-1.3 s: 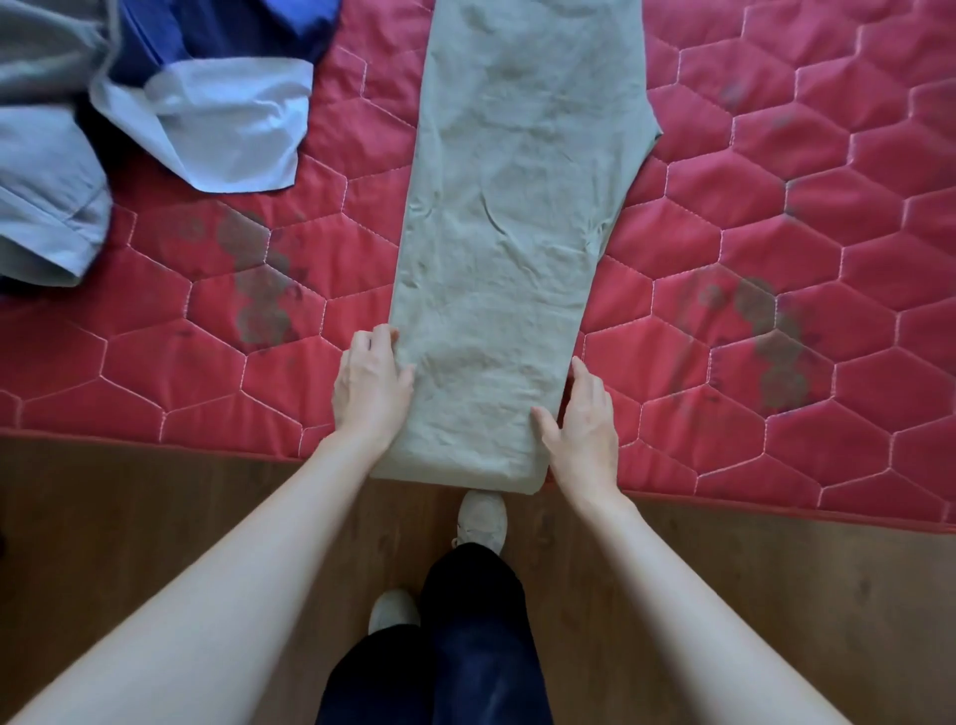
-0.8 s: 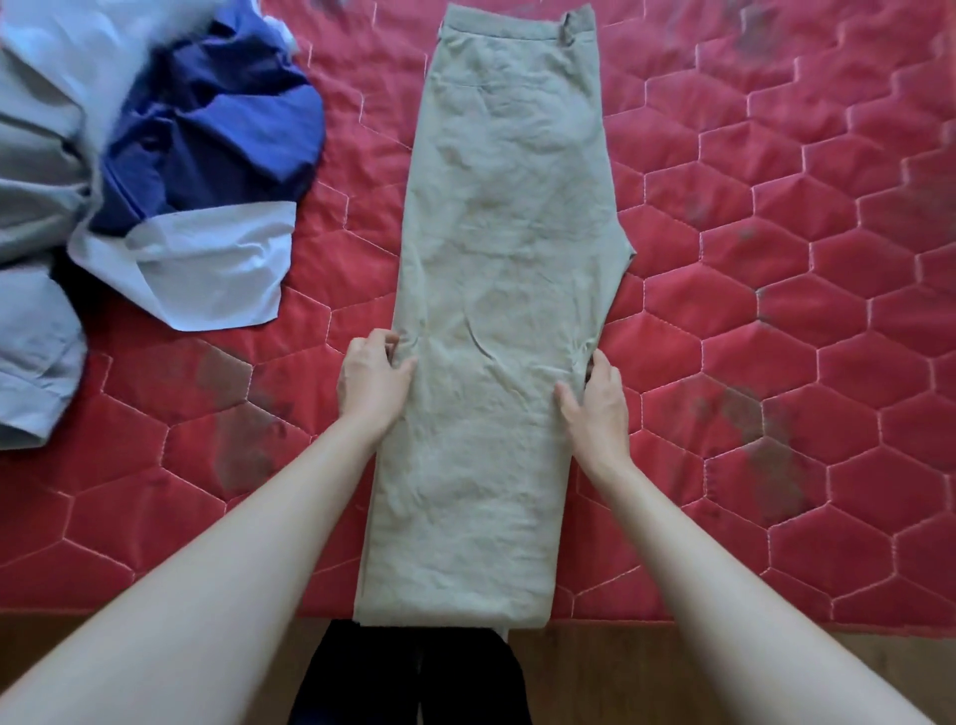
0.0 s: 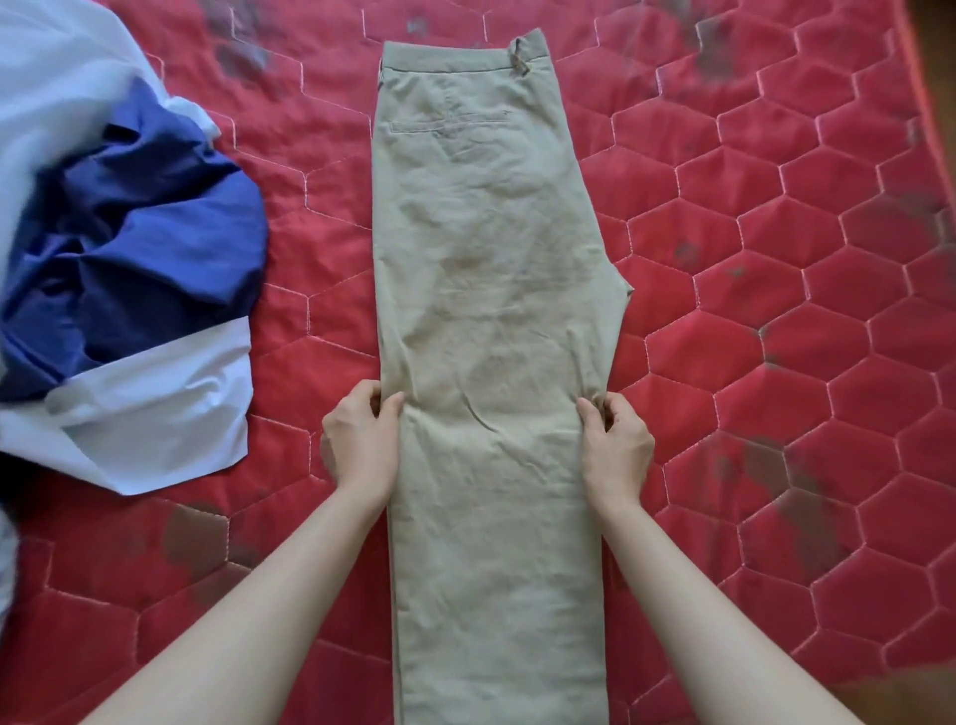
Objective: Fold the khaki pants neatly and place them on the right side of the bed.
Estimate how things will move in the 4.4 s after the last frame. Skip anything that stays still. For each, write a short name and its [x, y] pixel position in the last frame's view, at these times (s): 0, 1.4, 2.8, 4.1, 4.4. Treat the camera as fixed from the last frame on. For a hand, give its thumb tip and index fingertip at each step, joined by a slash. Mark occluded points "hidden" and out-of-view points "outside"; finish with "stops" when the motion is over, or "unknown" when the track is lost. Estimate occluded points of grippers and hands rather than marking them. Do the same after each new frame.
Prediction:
khaki pants: [493, 404] [487, 210] [498, 307] [500, 324] [500, 324]
left hand: [396, 387]/[393, 392] [418, 325]/[420, 330] [434, 466]/[432, 487] [428, 547]/[425, 489] [408, 462]/[419, 413]
right hand: [586, 400]/[592, 422] [567, 306]/[562, 316] [594, 471]/[598, 483] [603, 480]/[593, 432] [650, 419]/[610, 390]

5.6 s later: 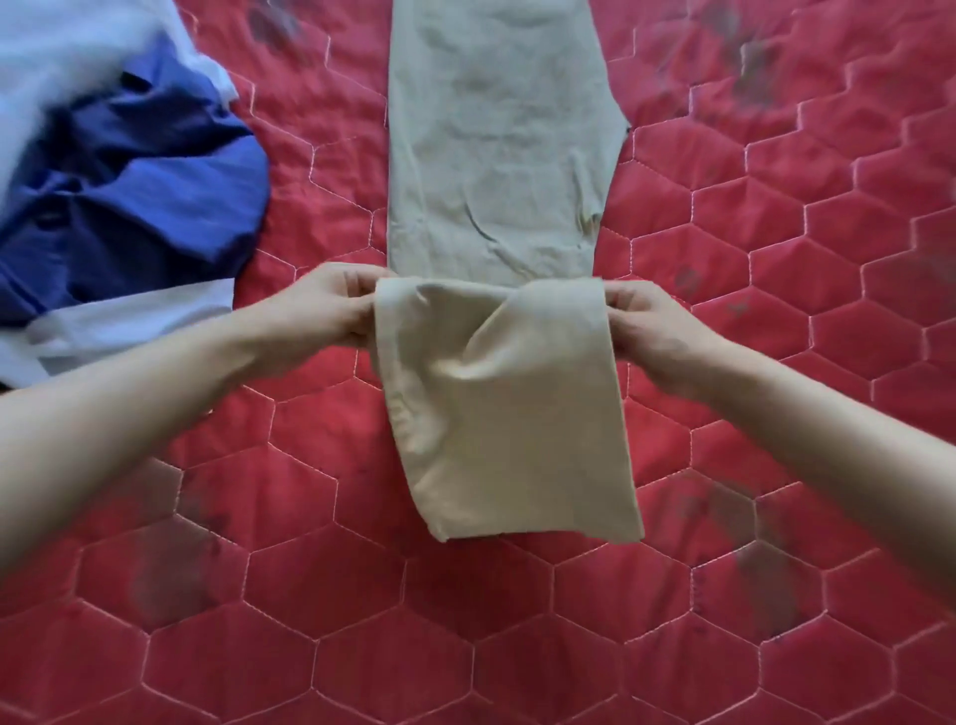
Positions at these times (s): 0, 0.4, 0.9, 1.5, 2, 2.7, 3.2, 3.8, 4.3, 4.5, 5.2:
khaki pants: [496, 269] [494, 219] [491, 311] [494, 208] [484, 302] [481, 330] [477, 315] [476, 310] [478, 307] [476, 310] [482, 332]
left hand: [416, 304]/[430, 315] [402, 322]/[399, 314] [394, 438]/[434, 409] [420, 325]/[415, 343] [399, 502]/[399, 508] [404, 364]/[399, 357] [393, 349]/[393, 335] [387, 318]/[385, 312] [387, 304]/[369, 282] [396, 328]/[397, 278] [428, 443]/[416, 389]
right hand: [561, 315]/[545, 329] [545, 311]/[542, 310] [575, 444]/[542, 406] [544, 309]/[549, 340] [553, 507]/[553, 510] [533, 379]/[551, 351] [530, 350]/[545, 315] [529, 304]/[540, 310] [526, 285]/[551, 269] [521, 321]/[518, 263] [478, 405]/[489, 358]

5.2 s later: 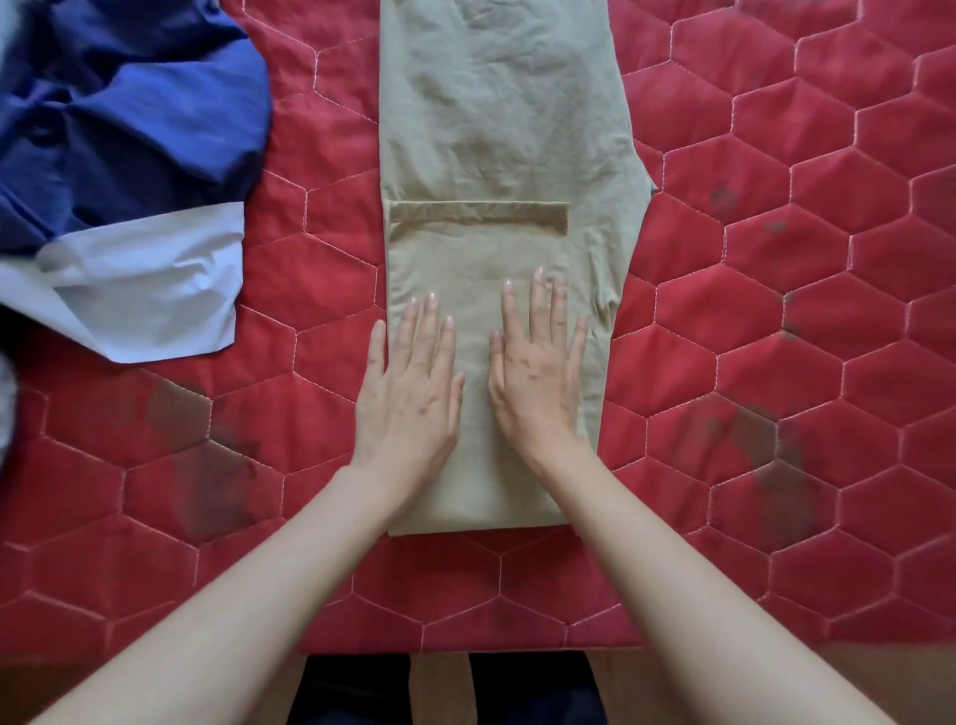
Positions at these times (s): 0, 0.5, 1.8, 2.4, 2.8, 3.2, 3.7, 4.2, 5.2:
khaki pants: [499, 254] [499, 254] [502, 263] [535, 179] [537, 339] [505, 221] [491, 228] stops
left hand: [455, 371]/[439, 319] [460, 454]/[442, 400] [427, 482]/[453, 462] [390, 531]/[371, 511] [445, 556]/[412, 524] [400, 24]/outside [402, 145]/[365, 112] [449, 129]/[436, 87] [449, 102]/[427, 64]
right hand: [504, 334]/[514, 286] [523, 472]/[544, 424] [568, 476]/[539, 453] [716, 501]/[732, 468] [750, 539]/[733, 492] [581, 12]/outside [561, 63]/[587, 19] [460, 105]/[466, 87] [517, 91]/[535, 57]

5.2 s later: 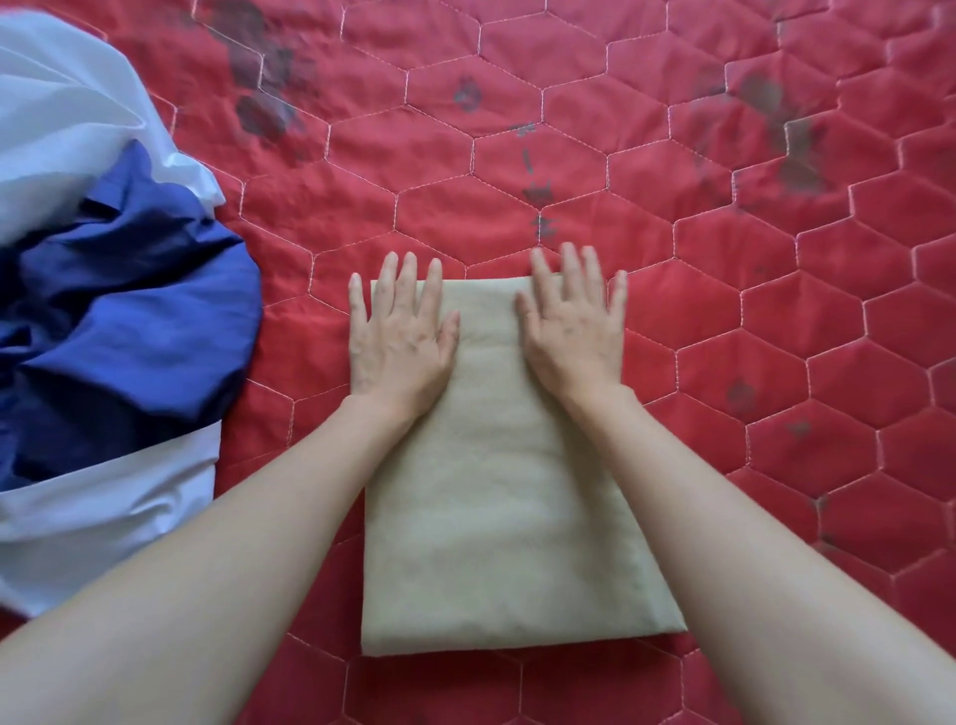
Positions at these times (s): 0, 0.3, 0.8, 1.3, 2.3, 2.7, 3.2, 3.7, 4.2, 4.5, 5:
khaki pants: [505, 471] [505, 471] [505, 471] [504, 464] [521, 486] [523, 488] [517, 481] [517, 481] [517, 488] [598, 495] [845, 457]
left hand: [451, 311]/[429, 263] [459, 331]/[446, 271] [462, 494]/[453, 423] [475, 441]/[464, 376] [389, 514]/[349, 458] [397, 400]/[389, 338] [517, 464]/[525, 402] [398, 445]/[377, 381] [408, 496]/[381, 432] [506, 502]/[481, 437] [809, 461]/[788, 403]
right hand: [523, 293]/[539, 254] [499, 342]/[517, 291] [551, 460]/[580, 405] [577, 496]/[623, 453] [572, 368]/[569, 345] [656, 491]/[693, 452] [537, 451]/[551, 394] [628, 483]/[665, 437] [652, 524]/[697, 475] [741, 536]/[785, 490] outside

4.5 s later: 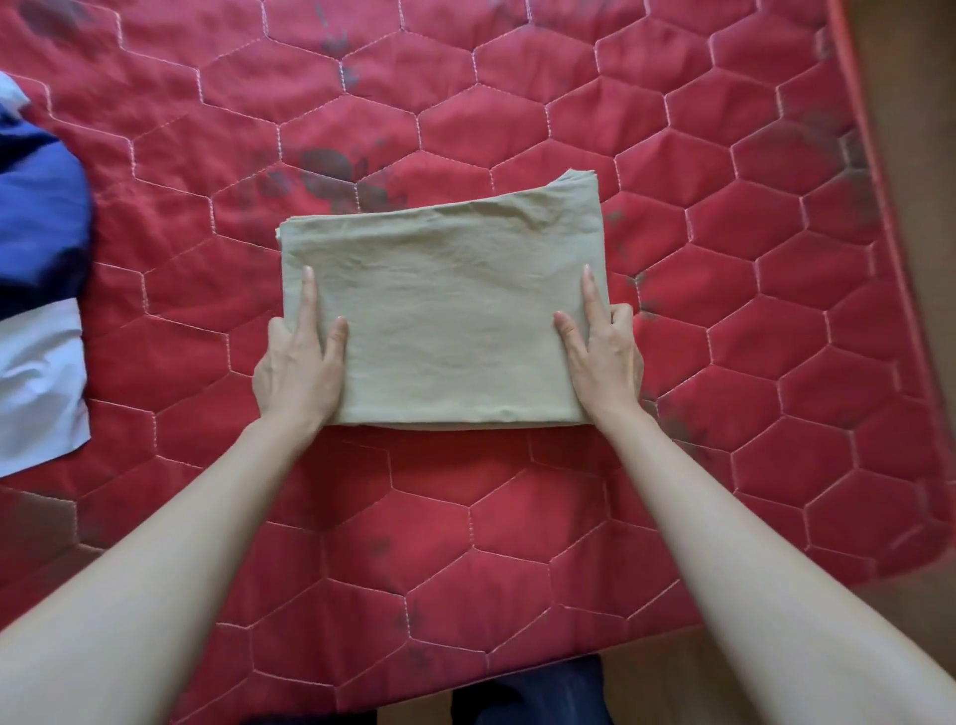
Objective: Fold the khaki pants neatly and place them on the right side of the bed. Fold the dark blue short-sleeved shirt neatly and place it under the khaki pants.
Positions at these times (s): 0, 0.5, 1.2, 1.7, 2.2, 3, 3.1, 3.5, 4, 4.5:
khaki pants: [445, 311] [675, 245] [715, 233] [742, 219] stops
dark blue short-sleeved shirt: [39, 217] [39, 217] [39, 217] [39, 217] [39, 217] outside outside outside hidden hidden
left hand: [339, 314]/[305, 263] [613, 237]/[586, 188] [684, 225]/[672, 162] [645, 237]/[641, 187] [260, 269]/[234, 236] outside outside unknown
right hand: [560, 310]/[592, 264] [804, 245]/[828, 205] [824, 214]/[845, 174] [774, 211]/[782, 171] [409, 230]/[420, 209] outside/[13, 225] outside unknown

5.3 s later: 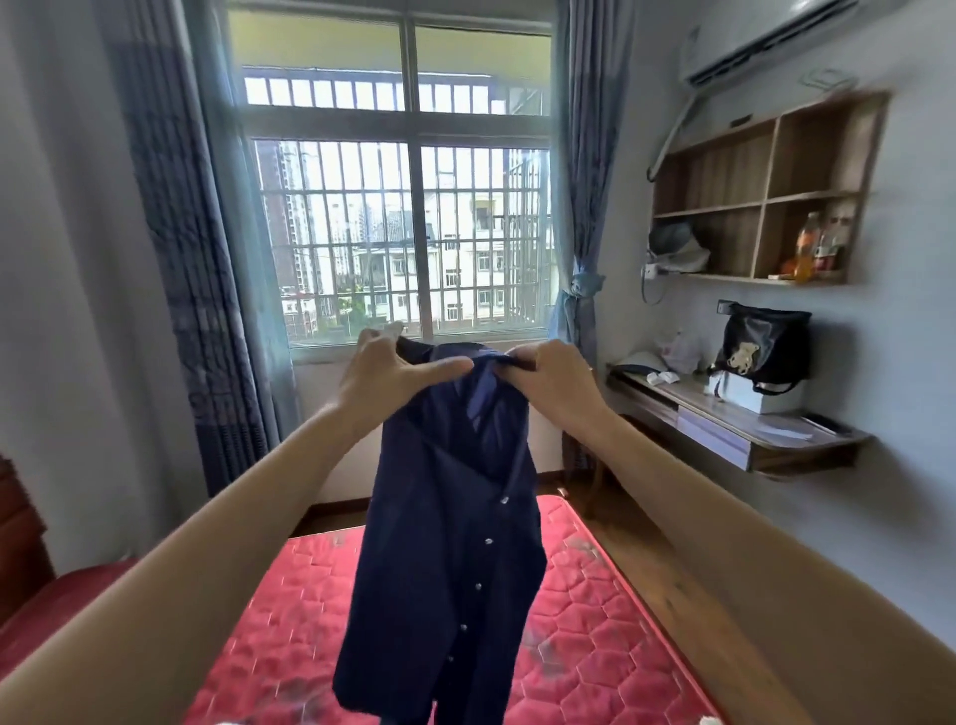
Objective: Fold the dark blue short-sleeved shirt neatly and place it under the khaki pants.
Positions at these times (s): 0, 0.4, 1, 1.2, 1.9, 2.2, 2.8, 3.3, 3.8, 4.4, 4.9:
dark blue short-sleeved shirt: [448, 531] [446, 547] [459, 541] [438, 555] [442, 533] [453, 529] [428, 564] [444, 554] [453, 537] [413, 587] [432, 603]
left hand: [479, 365]/[433, 349] [411, 341]/[400, 350] [383, 363]/[376, 385] [411, 348]/[403, 369] [377, 394]/[376, 387] [350, 366]/[376, 387] [337, 429]/[307, 432] [369, 406]/[362, 398] [420, 374]/[417, 371] [394, 393]/[406, 392] [413, 399]/[407, 382]
right hand: [498, 362]/[498, 375] [479, 370]/[479, 379] [500, 406]/[484, 396] [453, 396]/[460, 402] [505, 387]/[514, 371] [525, 368]/[500, 388] [506, 407]/[513, 417] [501, 381]/[507, 361] [427, 375]/[427, 362] [430, 396]/[423, 362] [432, 397]/[421, 384]

